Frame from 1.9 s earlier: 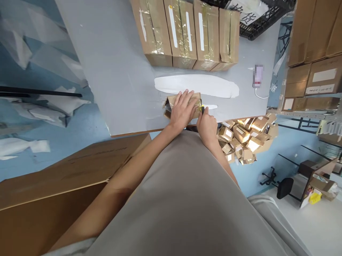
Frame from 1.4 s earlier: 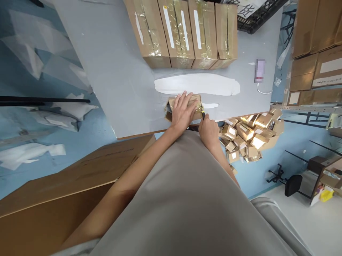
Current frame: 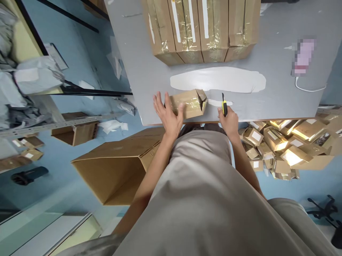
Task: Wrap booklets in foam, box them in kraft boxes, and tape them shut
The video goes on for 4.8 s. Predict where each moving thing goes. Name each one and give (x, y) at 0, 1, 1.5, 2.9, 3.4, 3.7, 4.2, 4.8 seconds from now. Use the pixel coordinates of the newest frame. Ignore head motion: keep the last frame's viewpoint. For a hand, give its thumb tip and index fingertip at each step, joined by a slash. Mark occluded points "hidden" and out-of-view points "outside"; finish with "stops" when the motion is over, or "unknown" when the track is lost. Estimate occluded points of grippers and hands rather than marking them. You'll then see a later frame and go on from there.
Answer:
small kraft cardboard box: (188, 104) (146, 108) (161, 101) (170, 108) (165, 110) (165, 110) (167, 110) (173, 121)
left hand: (184, 105)/(172, 92) (143, 103)/(143, 94) (169, 96)/(172, 94) (175, 117)/(169, 103) (174, 108)/(167, 95) (179, 99)/(174, 86) (179, 100)/(178, 85) (183, 106)/(187, 95)
right hand: (219, 108)/(220, 109) (193, 94)/(190, 101) (204, 96)/(205, 97) (219, 102)/(222, 90) (210, 102)/(207, 97) (199, 99)/(197, 89) (198, 98)/(196, 93) (197, 106)/(193, 101)

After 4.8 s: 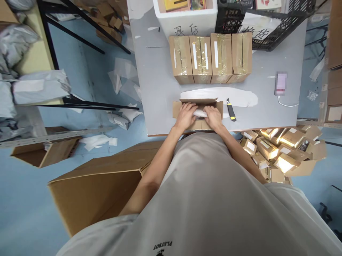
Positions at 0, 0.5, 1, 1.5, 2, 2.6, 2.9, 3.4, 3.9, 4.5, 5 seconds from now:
white foam wrapping sheet: (200, 112) (192, 98) (199, 104) (206, 104) (188, 101) (191, 115) (182, 113) (190, 116) (211, 111) (216, 101) (224, 107)
tan booklet with colorful semicircles: hidden hidden hidden hidden hidden hidden hidden hidden (222, 113) (230, 100) (233, 106)
left hand: (195, 116)/(198, 107) (189, 103)/(185, 103) (179, 102)/(184, 109) (181, 110)/(179, 100) (201, 119)/(203, 112) (182, 119)/(189, 116) (185, 124)/(187, 118) (186, 117)/(182, 110) (198, 113)/(194, 106) (227, 122)/(225, 110) (194, 109)/(185, 101)
right hand: (206, 116)/(203, 112) (203, 107)/(215, 90) (209, 108)/(210, 104) (217, 110)/(216, 106) (198, 113)/(204, 105) (200, 116)/(203, 111) (183, 122)/(196, 110) (203, 121)/(203, 117) (233, 109)/(223, 112) (225, 110)/(224, 108) (246, 105)/(237, 104)

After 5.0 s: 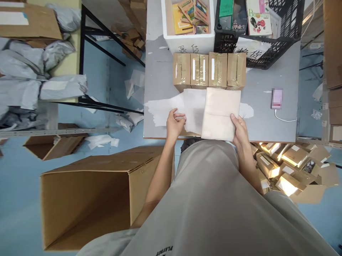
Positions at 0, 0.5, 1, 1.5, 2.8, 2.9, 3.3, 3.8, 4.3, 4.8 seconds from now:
white foam wrapping sheet: (211, 114) (201, 115) (172, 117) (171, 117) (156, 132) stops
tan booklet with colorful semicircles: (221, 114) (210, 113) (216, 115) (218, 115) (207, 116) (205, 116) (196, 108) (201, 100) (204, 97) (204, 110)
left hand: (186, 116)/(179, 108) (211, 121)/(210, 117) (203, 119)/(199, 111) (199, 120)/(202, 116) (196, 120)/(201, 116) (195, 119)/(201, 116) (189, 111)/(177, 100) (188, 114)/(189, 110) (200, 117)/(200, 111) (186, 116)/(194, 111)
right hand: (231, 114)/(226, 113) (221, 114)/(223, 107) (224, 114)/(219, 113) (229, 113)/(222, 112) (215, 117)/(213, 100) (214, 119)/(211, 109) (213, 118)/(212, 117) (216, 117)/(217, 115) (199, 119)/(205, 102) (216, 113)/(213, 107)

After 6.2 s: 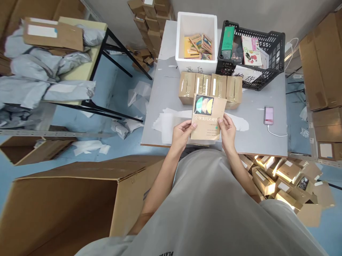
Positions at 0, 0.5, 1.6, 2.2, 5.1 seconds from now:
tan booklet with colorful semicircles: (208, 118) (212, 117) (209, 123) (208, 127) (187, 104)
left hand: (197, 124)/(197, 122) (216, 132)/(216, 127) (202, 123)/(198, 115) (194, 124)/(195, 123) (195, 108)/(199, 109)
right hand: (221, 118)/(219, 113) (219, 121)/(217, 121) (216, 121)/(214, 120) (214, 130)/(213, 125) (194, 114)/(192, 110)

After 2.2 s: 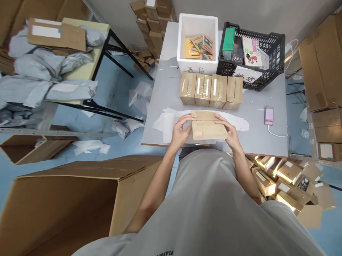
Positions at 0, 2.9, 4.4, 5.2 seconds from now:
white foam wrapping sheet: (174, 129) (174, 129) (193, 127) (206, 109)
tan booklet with colorful semicircles: (209, 126) (188, 108) (253, 50) (253, 50)
left hand: (196, 123)/(196, 122) (197, 107)/(200, 108) (178, 123)/(167, 114) (188, 109)/(189, 108)
right hand: (215, 129)/(214, 124) (195, 113)/(193, 109) (219, 122)/(220, 119) (228, 113)/(224, 112)

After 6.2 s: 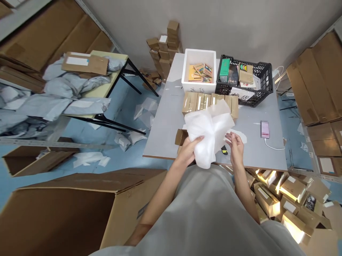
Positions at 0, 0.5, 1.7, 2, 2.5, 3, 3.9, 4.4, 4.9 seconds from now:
small kraft cardboard box: (183, 139) (183, 139) (183, 139) (183, 139) (183, 139) (198, 148) (312, 206) hidden hidden
white foam wrapping sheet: (208, 130) (205, 138) (193, 140) (194, 142) (195, 143) (205, 147) (307, 215) hidden hidden
left hand: (205, 136)/(204, 133) (185, 135)/(184, 135) (187, 144)/(191, 143) (189, 143)/(195, 139) (171, 141)/(171, 137) (188, 144)/(190, 145) (298, 196)/(302, 197) (253, 148)/(254, 148) (236, 137)/(233, 137)
right hand: (231, 134)/(227, 132) (224, 135)/(214, 135) (197, 142)/(195, 135) (196, 138)/(195, 137) (217, 139)/(217, 139) (217, 157)/(216, 155) (307, 236)/(297, 223) (274, 164)/(270, 165) (258, 144)/(258, 145)

